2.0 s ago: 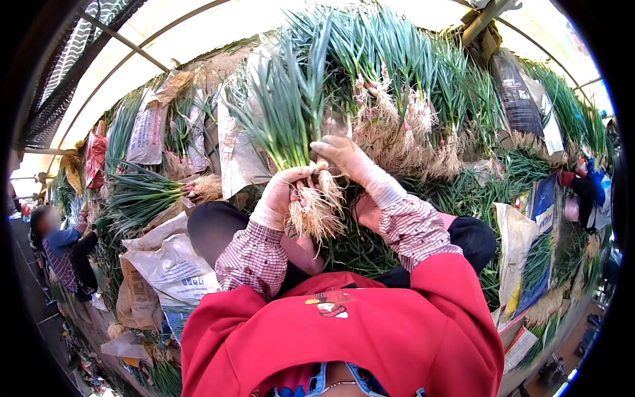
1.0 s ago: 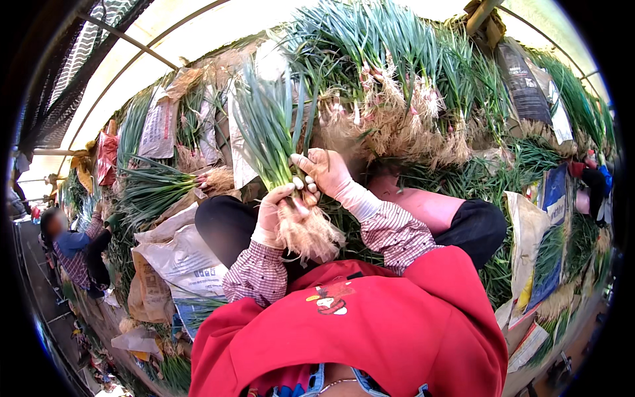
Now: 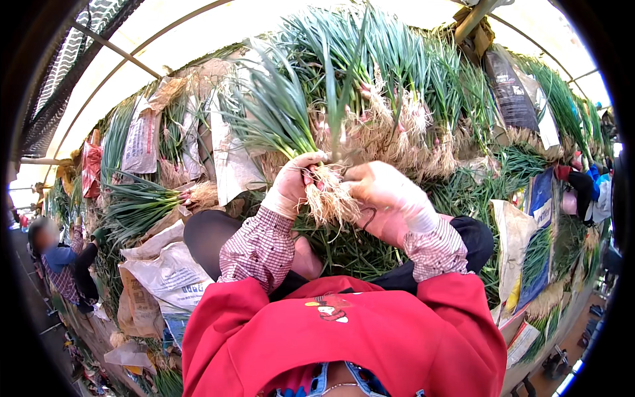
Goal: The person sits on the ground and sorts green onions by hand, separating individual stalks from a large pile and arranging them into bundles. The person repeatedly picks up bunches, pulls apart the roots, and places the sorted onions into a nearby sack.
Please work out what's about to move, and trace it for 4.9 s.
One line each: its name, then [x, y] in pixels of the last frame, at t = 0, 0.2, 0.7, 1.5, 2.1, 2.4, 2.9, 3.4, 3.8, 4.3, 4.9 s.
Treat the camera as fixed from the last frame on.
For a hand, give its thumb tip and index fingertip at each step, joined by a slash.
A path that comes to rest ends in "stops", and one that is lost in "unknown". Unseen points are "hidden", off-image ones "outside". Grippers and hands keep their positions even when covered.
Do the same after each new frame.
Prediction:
large bunch of green onions: [299, 144] [306, 152] [271, 149] [288, 147] [294, 168] [297, 173] [289, 179] [288, 174] [248, 181] [298, 155] [277, 176]
left hand: [316, 156]/[327, 159] [325, 166]/[328, 172] [286, 163]/[305, 151] [297, 160]/[318, 142] [303, 180]/[314, 173] [305, 184]/[316, 174] [296, 190]/[307, 187] [300, 193]/[310, 192] [254, 197]/[277, 166] [306, 167]/[321, 164] [286, 188]/[296, 189]
right hand: [340, 179]/[341, 172] [325, 149]/[334, 147] [336, 137]/[350, 132] [364, 87]/[373, 88] [329, 147]/[316, 151] [335, 153]/[326, 157] [307, 172]/[319, 180] [307, 172]/[313, 167] [339, 142]/[349, 131] [332, 171]/[337, 182] [337, 146]/[327, 142]

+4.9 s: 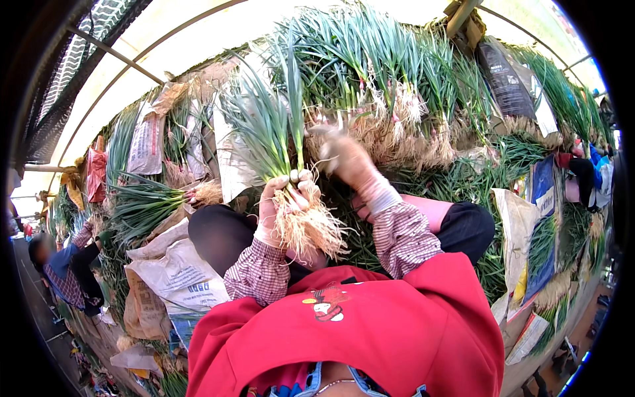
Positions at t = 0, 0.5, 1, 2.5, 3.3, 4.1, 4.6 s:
large bunch of green onions: [278, 164] [273, 168] [202, 168] [291, 138] [305, 159] [325, 152] [304, 148]
left hand: [286, 176]/[296, 176] [273, 181]/[287, 176] [204, 183]/[223, 163] [295, 149]/[317, 139] [315, 176]/[327, 172] [337, 167]/[345, 163] [311, 164]/[333, 154]
right hand: [334, 136]/[325, 133] [288, 162]/[283, 162] [353, 181]/[358, 170] [372, 101]/[382, 104] [339, 139]/[340, 136] [363, 156]/[356, 156] [380, 144]/[380, 143]

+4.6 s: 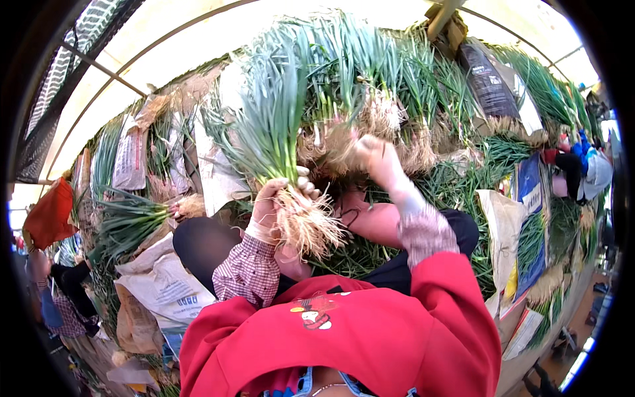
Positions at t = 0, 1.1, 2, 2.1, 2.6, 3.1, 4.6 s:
large bunch of green onions: [278, 164] [275, 186] [283, 155] [270, 157] [282, 168] [276, 163] [272, 191]
left hand: [285, 180]/[307, 168] [291, 203]/[300, 197] [288, 173]/[305, 164] [276, 176]/[297, 165] [283, 182]/[301, 177] [276, 180]/[305, 164] [270, 204]/[298, 188]
right hand: [356, 154]/[356, 153] [338, 146]/[336, 158] [357, 100]/[359, 111] [353, 101]/[356, 111] [313, 160]/[307, 161] [385, 103]/[393, 106] [325, 155]/[315, 159]

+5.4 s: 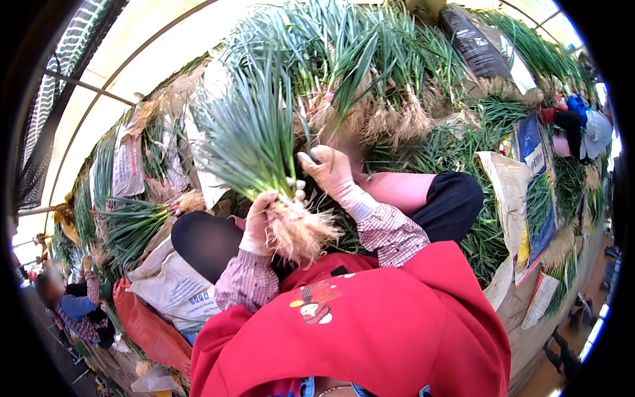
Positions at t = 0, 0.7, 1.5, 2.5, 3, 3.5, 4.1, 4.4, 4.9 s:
large bunch of green onions: [268, 177] [287, 162] [262, 173] [272, 157] [252, 175] [277, 169] [251, 195] [243, 198] [259, 190]
left hand: [268, 192]/[287, 180] [289, 186]/[312, 175] [260, 192]/[287, 178] [284, 179]/[296, 177] [263, 201]/[287, 179] [293, 220]/[302, 198] [276, 233]/[281, 214] [279, 238]/[282, 216] [293, 240]/[295, 223]
right hand: [300, 164]/[317, 169] [309, 158]/[320, 165] [292, 176]/[298, 173] [304, 148]/[308, 160] [300, 151]/[294, 157] [355, 175]/[349, 173] [370, 27]/[362, 21] outside unknown

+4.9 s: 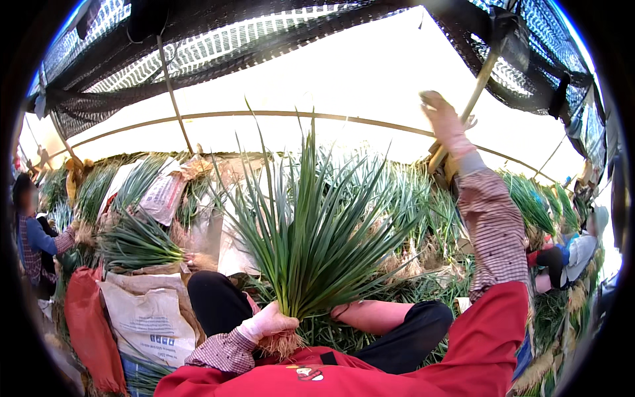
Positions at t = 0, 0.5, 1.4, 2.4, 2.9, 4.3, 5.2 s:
large bunch of green onions: [300, 273] [286, 286] [154, 291] [186, 375] [175, 342] stops
small bunch of green onions: hidden hidden hidden hidden [334, 215] [285, 286] [271, 249]
left hand: [301, 321]/[305, 311] [286, 325]/[293, 311] [171, 273]/[177, 278] [203, 388]/[207, 388] [276, 246]/[283, 242] [270, 300]/[278, 311] [284, 252]/[293, 251]
right hand: [432, 109]/[425, 92] [409, 92]/[404, 85] [320, 279]/[318, 276] [332, 296]/[334, 292] [337, 222]/[335, 228] [283, 300]/[290, 307] [315, 242]/[320, 242]

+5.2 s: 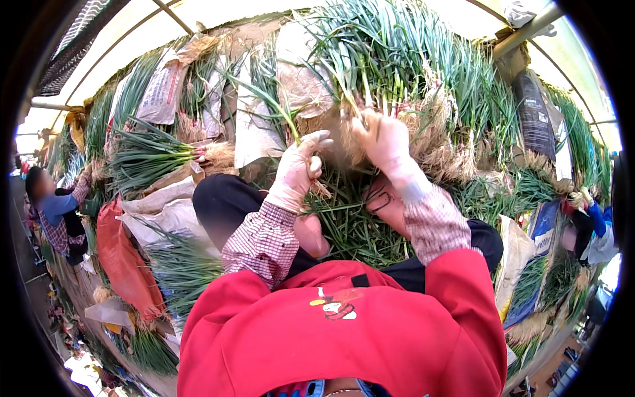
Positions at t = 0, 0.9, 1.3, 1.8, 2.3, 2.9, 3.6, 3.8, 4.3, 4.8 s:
small bunch of green onions: [294, 134] [297, 194] [301, 204] [253, 180] [257, 182] [318, 187] [288, 195] [290, 192] [268, 158] [304, 177]
single green onion: hidden [346, 132] [342, 143] [342, 143] [340, 132] [334, 145] hidden hidden hidden hidden
single green onion: hidden hidden hidden hidden hidden hidden hidden hidden [354, 87] [334, 145]
left hand: [313, 137]/[325, 134] [306, 192]/[313, 202] [306, 210]/[317, 218] [259, 187]/[274, 198] [263, 188]/[285, 186] [333, 200]/[333, 203] [285, 207]/[303, 212] [287, 213]/[300, 217] [300, 169]/[314, 162] [332, 192]/[338, 196]
right hand: [356, 122]/[362, 122] [314, 163]/[326, 167] [394, 124]/[384, 129] [378, 226]/[382, 221] [350, 150]/[352, 149] [331, 169]/[334, 169] [376, 169]/[364, 168] [303, 193]/[300, 193] [348, 109]/[349, 112] [327, 181]/[332, 181]

